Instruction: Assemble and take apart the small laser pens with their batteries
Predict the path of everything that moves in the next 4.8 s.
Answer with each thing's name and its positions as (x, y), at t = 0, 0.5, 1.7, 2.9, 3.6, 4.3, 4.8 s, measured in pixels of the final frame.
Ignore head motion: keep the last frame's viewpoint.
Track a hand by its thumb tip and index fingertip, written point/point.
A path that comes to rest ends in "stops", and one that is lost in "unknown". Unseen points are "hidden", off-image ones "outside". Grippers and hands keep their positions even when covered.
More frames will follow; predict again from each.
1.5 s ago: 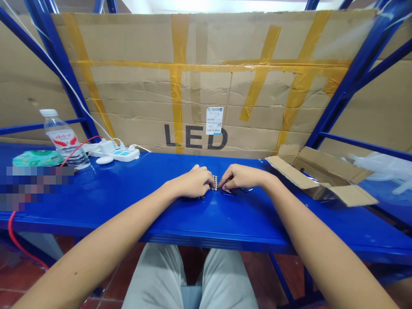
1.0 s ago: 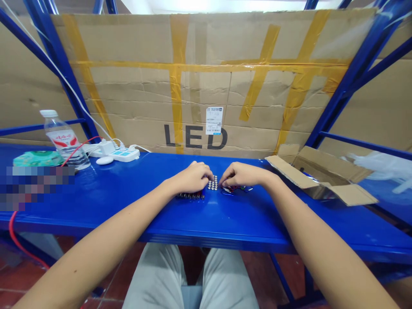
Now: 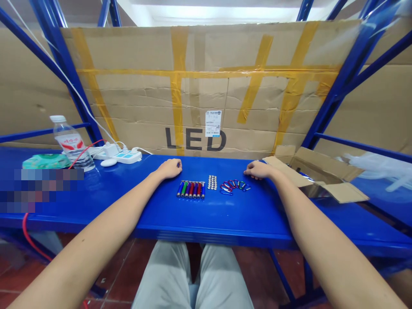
blue laser pen body: (203, 191) (203, 191) (211, 203) (228, 167) (223, 164) (218, 169) (218, 169)
left hand: (179, 169)/(180, 169) (180, 169)/(182, 170) (201, 172)/(202, 175) (204, 175)/(216, 178) (199, 173)/(200, 175) (215, 166)/(218, 167) (204, 171)/(208, 171)
right hand: (244, 174)/(249, 176) (245, 174)/(248, 176) (213, 196)/(208, 200) (228, 171)/(227, 169) (224, 168)/(220, 167) (217, 170)/(215, 168) (220, 171)/(216, 170)

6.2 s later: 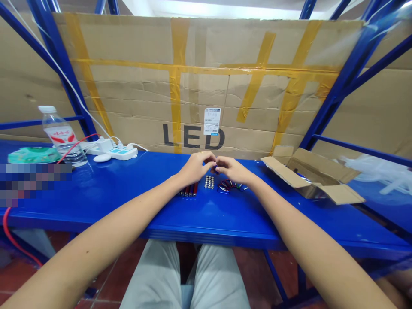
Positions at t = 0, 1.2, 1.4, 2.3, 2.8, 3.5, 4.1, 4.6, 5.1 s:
silver end cap: (199, 178) (199, 178) (199, 178) (206, 169) (211, 162) stops
left hand: (214, 163)/(215, 163) (204, 166)/(206, 166) (211, 160)/(213, 161) (199, 172)/(199, 175) (211, 162)/(212, 163) stops

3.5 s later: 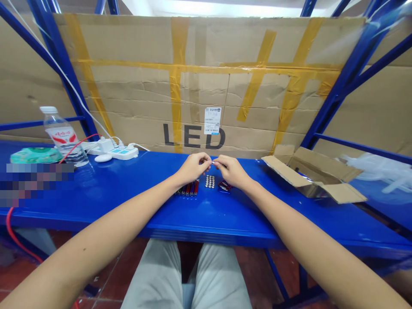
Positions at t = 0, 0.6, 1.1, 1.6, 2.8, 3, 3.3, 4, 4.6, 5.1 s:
left hand: (212, 162)/(212, 165) (212, 162)/(212, 165) (212, 162)/(212, 165) (213, 162)/(213, 165) (213, 159)/(212, 161) (215, 161)/(214, 163) (215, 161)/(215, 163) (217, 168)/(219, 171) (217, 168)/(219, 170) (214, 167)/(216, 168)
right hand: (214, 163)/(212, 168) (216, 163)/(214, 167) (215, 166)/(217, 166) (214, 164)/(216, 170) (218, 162)/(216, 163) (217, 162)/(215, 165) (212, 166)/(217, 162) (220, 171)/(224, 170) (217, 168)/(221, 173) (216, 166)/(219, 174)

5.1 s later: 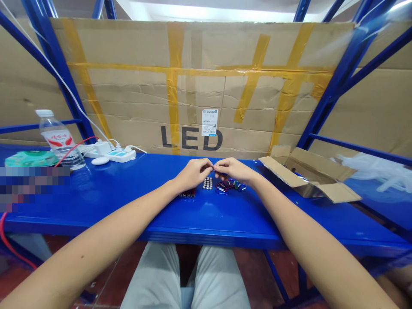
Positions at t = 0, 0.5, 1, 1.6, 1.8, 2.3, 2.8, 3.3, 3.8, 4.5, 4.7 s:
blue laser pen body: (214, 168) (213, 172) (206, 160) (206, 159) (200, 158) (205, 159) (206, 160) (207, 159) (207, 160) stops
blue pen tip cap: (221, 191) (221, 191) (221, 191) (222, 168) (222, 160) (211, 159) (213, 160) (213, 159) (216, 159) hidden hidden
left hand: (211, 168)/(214, 170) (216, 183)/(216, 163) (212, 171)/(207, 149) (213, 170)/(208, 149) (205, 166)/(204, 152) (206, 158)/(209, 157) (211, 164)/(212, 158) (210, 163)/(210, 156) (204, 160)/(204, 157) (210, 164)/(212, 161) (211, 165)/(212, 159)
right hand: (213, 168)/(216, 175) (209, 161)/(212, 168) (218, 183)/(221, 186) (219, 183)/(223, 185) (221, 165)/(219, 162) (212, 165)/(208, 160) (214, 162)/(210, 159) (210, 164)/(209, 159) (214, 164)/(214, 158) (211, 166)/(210, 167) (212, 165)/(212, 171)

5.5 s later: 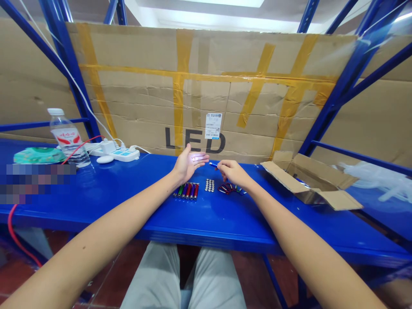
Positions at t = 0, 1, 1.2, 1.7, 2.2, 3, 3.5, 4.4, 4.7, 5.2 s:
left hand: (189, 142)/(207, 153) (191, 143)/(208, 154) (191, 143)/(208, 154) (189, 141)/(206, 152) (191, 143)/(207, 154) (192, 145)/(207, 154) (193, 145)/(208, 155) (194, 145)/(208, 156) (200, 147)/(209, 158) (206, 171)/(208, 170)
right hand: (219, 167)/(217, 172) (219, 165)/(217, 171) (219, 165)/(217, 171) (220, 164)/(218, 169) (220, 163)/(217, 168) (224, 161)/(222, 166) (222, 165)/(220, 169) (223, 159)/(222, 164) (221, 161)/(220, 165) (214, 171)/(211, 171)

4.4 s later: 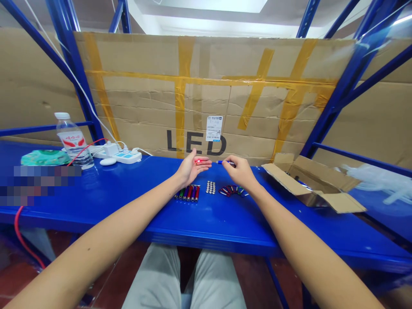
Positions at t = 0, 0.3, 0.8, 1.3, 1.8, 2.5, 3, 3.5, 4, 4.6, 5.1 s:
blue laser pen body: (221, 162) (221, 163) (211, 173) (212, 179) stops
red laser pen body: (197, 193) (197, 193) (197, 193) (197, 193) (197, 193) (197, 193) (197, 193) (203, 205) (224, 174) stops
left hand: (195, 147)/(209, 158) (201, 150)/(210, 160) (207, 173)/(209, 172) (205, 178)/(209, 178) (204, 178)/(208, 178) (200, 183)/(199, 185) (198, 180)/(197, 182) (199, 179)/(198, 181) (203, 178)/(203, 180) (211, 191)/(212, 194) (213, 195)/(214, 198)
right hand: (224, 162)/(223, 166) (221, 163)/(221, 167) (215, 173)/(212, 173) (218, 179)/(213, 180) (219, 179)/(213, 180) (219, 178)/(215, 179) (209, 181)/(207, 185) (202, 200)/(202, 204) (227, 182)/(221, 174) (225, 177)/(222, 175) (225, 179)/(221, 177)

